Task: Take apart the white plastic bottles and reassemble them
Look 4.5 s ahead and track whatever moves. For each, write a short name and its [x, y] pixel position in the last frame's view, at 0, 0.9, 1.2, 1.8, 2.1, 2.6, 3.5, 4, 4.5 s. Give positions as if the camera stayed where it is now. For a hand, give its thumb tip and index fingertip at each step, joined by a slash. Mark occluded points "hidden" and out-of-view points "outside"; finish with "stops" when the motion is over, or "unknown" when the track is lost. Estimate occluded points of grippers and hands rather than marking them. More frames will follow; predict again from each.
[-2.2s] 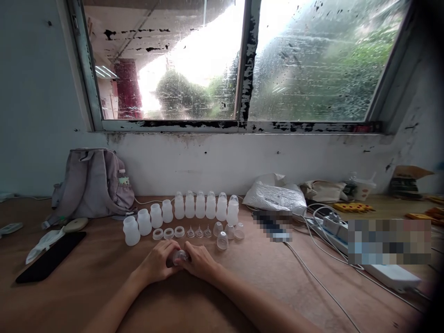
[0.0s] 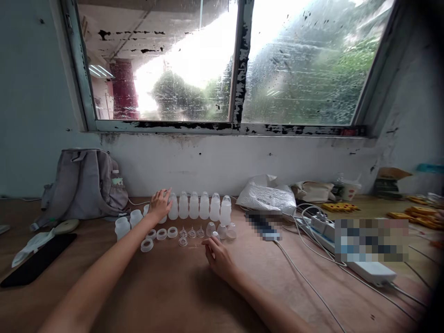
white plastic baby bottle: [173, 208] [181, 253] [180, 260] [192, 264] [193, 262] [195, 259] [182, 252] [185, 256] [186, 258]
clear dome bottle cap: [172, 196] [178, 237] [182, 242] [205, 260] [207, 257] [214, 250] [223, 231] [226, 240] [225, 241]
left hand: [172, 201]/[172, 191] [176, 244]/[178, 231] [186, 257]/[180, 233] [190, 274]/[198, 252] [185, 274]/[196, 252] [186, 271]/[197, 250] [175, 261]/[184, 242] [179, 264]/[187, 244] [179, 267]/[188, 246]
right hand: [208, 246]/[202, 245] [214, 240]/[207, 238] [211, 241]/[205, 238] [202, 251]/[204, 255] [207, 246]/[209, 257] [212, 241]/[214, 253] [225, 225]/[231, 228] [223, 229]/[229, 230] [227, 230]/[226, 231]

